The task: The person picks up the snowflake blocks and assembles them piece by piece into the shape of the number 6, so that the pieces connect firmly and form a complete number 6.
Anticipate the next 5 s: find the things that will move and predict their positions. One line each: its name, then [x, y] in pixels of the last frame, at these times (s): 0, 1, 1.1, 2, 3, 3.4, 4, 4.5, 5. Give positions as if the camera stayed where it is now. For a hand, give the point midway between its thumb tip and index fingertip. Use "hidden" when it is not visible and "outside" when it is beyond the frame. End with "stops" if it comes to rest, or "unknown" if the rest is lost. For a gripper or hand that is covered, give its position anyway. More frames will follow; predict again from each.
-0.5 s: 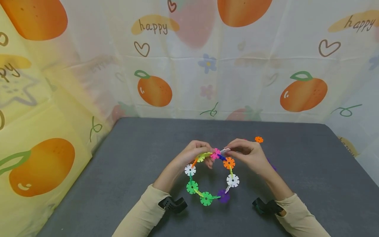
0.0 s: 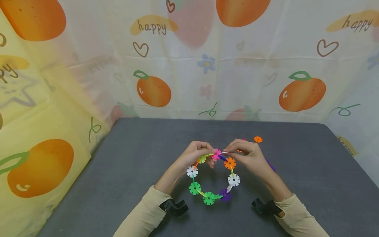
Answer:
multicolored snowflake block assembly: [213, 177] [218, 175] [218, 175] [218, 183] [220, 185] stops
white snowflake block: [224, 153] [215, 152] [215, 152] [217, 158] [219, 159] [218, 159] hidden hidden [215, 164]
yellow-green snowflake block: hidden [242, 144] [242, 143] [242, 149] [232, 150] [228, 152] [225, 157] [224, 158] [220, 160]
left hand: [212, 153] [209, 153] [210, 153] [213, 158] [215, 160] [215, 160] [217, 162] [218, 161] [215, 160]
right hand: [223, 154] [239, 147] [238, 148] [236, 150] [230, 147] [224, 150] [221, 155] [220, 155] [235, 146]

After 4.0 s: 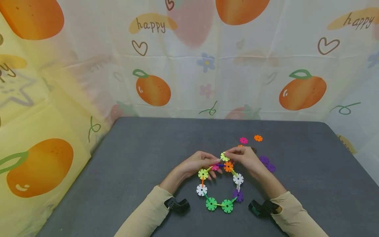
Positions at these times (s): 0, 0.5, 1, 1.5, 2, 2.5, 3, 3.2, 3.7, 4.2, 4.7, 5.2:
yellow-green snowflake block: [225, 157] [224, 158] [220, 159] [220, 158] [218, 159] [215, 155] [216, 156] [217, 157] [217, 156] [214, 156] stops
orange snowflake block: [240, 147] [240, 147] [240, 147] [241, 151] [238, 148] [227, 154] [224, 155] [224, 155] [223, 155] [220, 154] stops
left hand: [217, 162] [218, 160] [215, 159] [215, 159] [215, 158] [212, 153] [212, 156] [213, 156] [213, 155] [211, 153] stops
right hand: [221, 154] [220, 154] [235, 145] [236, 150] [235, 147] [224, 154] [222, 157] [221, 157] [220, 157] [232, 146] [244, 149] [244, 154]

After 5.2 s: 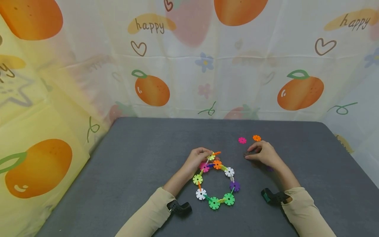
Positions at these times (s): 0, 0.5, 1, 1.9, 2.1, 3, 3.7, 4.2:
brown snowflake block: [249, 154] [234, 150] [226, 155] [222, 157] [222, 157] [221, 156] [220, 157] [218, 156]
pink snowflake block: [242, 140] [242, 140] [242, 140] [242, 140] [242, 140] [242, 140] [243, 141] [229, 148]
right hand: [243, 154] [231, 146] [224, 151] [220, 152] [222, 149] [239, 139] [240, 140] [226, 148]

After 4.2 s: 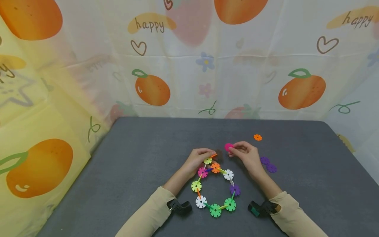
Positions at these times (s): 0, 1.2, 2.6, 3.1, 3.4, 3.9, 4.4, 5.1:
pink snowflake block: [229, 147] [223, 153] [222, 154] stops
right hand: [227, 147] [220, 154] [219, 156] [219, 158] [219, 157] [229, 152] [246, 155] [253, 161]

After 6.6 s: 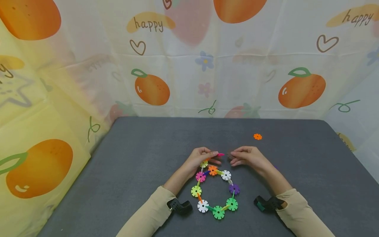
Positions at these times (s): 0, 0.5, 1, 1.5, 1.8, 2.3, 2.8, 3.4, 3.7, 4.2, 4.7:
brown snowflake block: [230, 157] [226, 159] [225, 159] [224, 158] [224, 155] stops
purple snowflake block: [273, 168] [273, 168] [273, 168] [273, 168] [273, 168] [273, 168] [273, 168] [269, 169] [255, 161] [251, 159] [243, 152]
purple snowflake block: [265, 161] [265, 161] [265, 161] [265, 161] [265, 161] [265, 161] [265, 161] [263, 161] [251, 154] [248, 152] [248, 152]
right hand: [228, 153] [223, 155] [222, 156] [220, 154] [228, 146] [248, 142] [262, 160] [266, 159] [255, 154] [248, 159] [239, 153]

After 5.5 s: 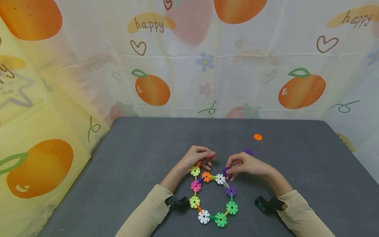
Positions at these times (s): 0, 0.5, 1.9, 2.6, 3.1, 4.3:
multicolored snowflake block assembly: [213, 194] [218, 192] [218, 192] [219, 191] [218, 191] [222, 191]
purple snowflake block: [226, 171] [224, 155] stops
right hand: [223, 169] [221, 158] [220, 158] [220, 156] [219, 157] [226, 154]

